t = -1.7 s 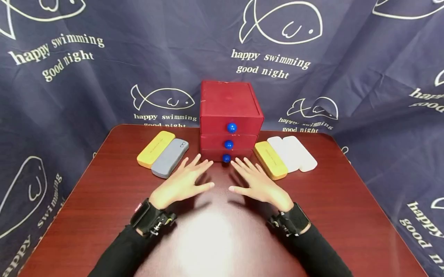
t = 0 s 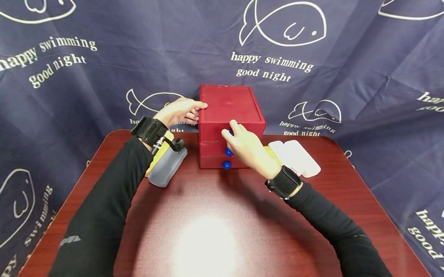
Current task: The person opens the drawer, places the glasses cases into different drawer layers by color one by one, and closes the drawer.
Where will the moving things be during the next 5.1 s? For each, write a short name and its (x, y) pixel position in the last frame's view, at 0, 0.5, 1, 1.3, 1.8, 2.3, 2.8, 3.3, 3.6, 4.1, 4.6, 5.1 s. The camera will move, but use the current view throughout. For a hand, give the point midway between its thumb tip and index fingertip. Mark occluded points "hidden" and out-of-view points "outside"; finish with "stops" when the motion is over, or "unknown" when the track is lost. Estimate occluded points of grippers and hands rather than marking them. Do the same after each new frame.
red plastic drawer with blue knob: (232, 132) (232, 134) (233, 144) (234, 149) (236, 158) (237, 164) (236, 169) stops
right hand: (224, 135) (226, 138) (229, 148) (229, 156) (231, 170) (232, 180) (233, 186) (233, 189) (251, 164) (295, 124) (300, 144) (301, 153)

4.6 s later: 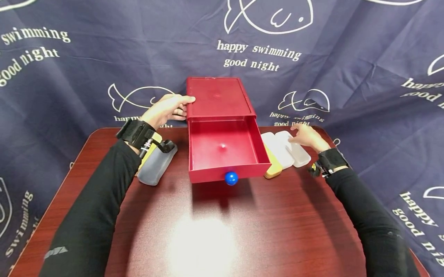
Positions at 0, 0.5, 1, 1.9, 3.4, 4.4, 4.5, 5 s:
white glasses case: (293, 148) (290, 149) (291, 149) (292, 148) (297, 143) (286, 105) (274, 107) (230, 130)
right hand: (290, 135) (291, 144) (290, 143) (292, 150) (296, 143) (291, 99) (283, 100) (248, 118)

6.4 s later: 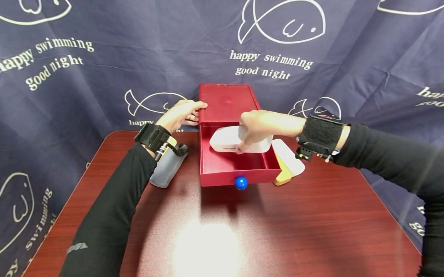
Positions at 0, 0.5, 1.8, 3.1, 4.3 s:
right hand: (241, 143) (241, 145) (240, 144) (234, 139) (285, 121)

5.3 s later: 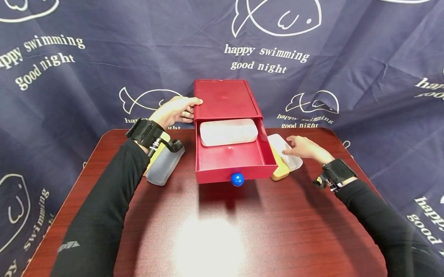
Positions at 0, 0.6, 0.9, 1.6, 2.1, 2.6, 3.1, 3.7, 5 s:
white glasses case: (286, 152) (286, 152) (286, 152) (286, 151) (287, 148) (291, 149) (294, 150) (302, 136) (263, 123)

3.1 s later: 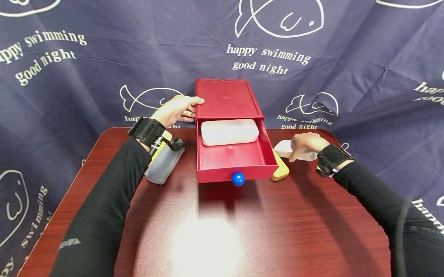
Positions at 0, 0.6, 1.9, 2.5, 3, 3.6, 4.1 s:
white glasses case: (296, 150) (306, 136) (276, 121) (262, 134) (251, 143) (245, 146) (241, 148)
right hand: (294, 157) (299, 136) (272, 123) (256, 139) (246, 147) (241, 151) (238, 152)

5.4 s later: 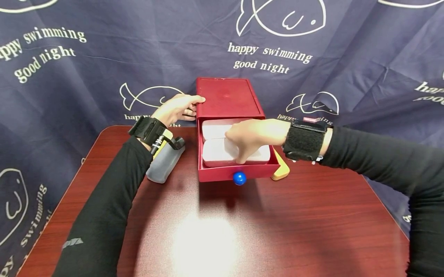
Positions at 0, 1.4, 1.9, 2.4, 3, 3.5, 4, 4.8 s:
right hand: (235, 155) (230, 157) (229, 157) (230, 158) (228, 150) (235, 176) (238, 185) (233, 179)

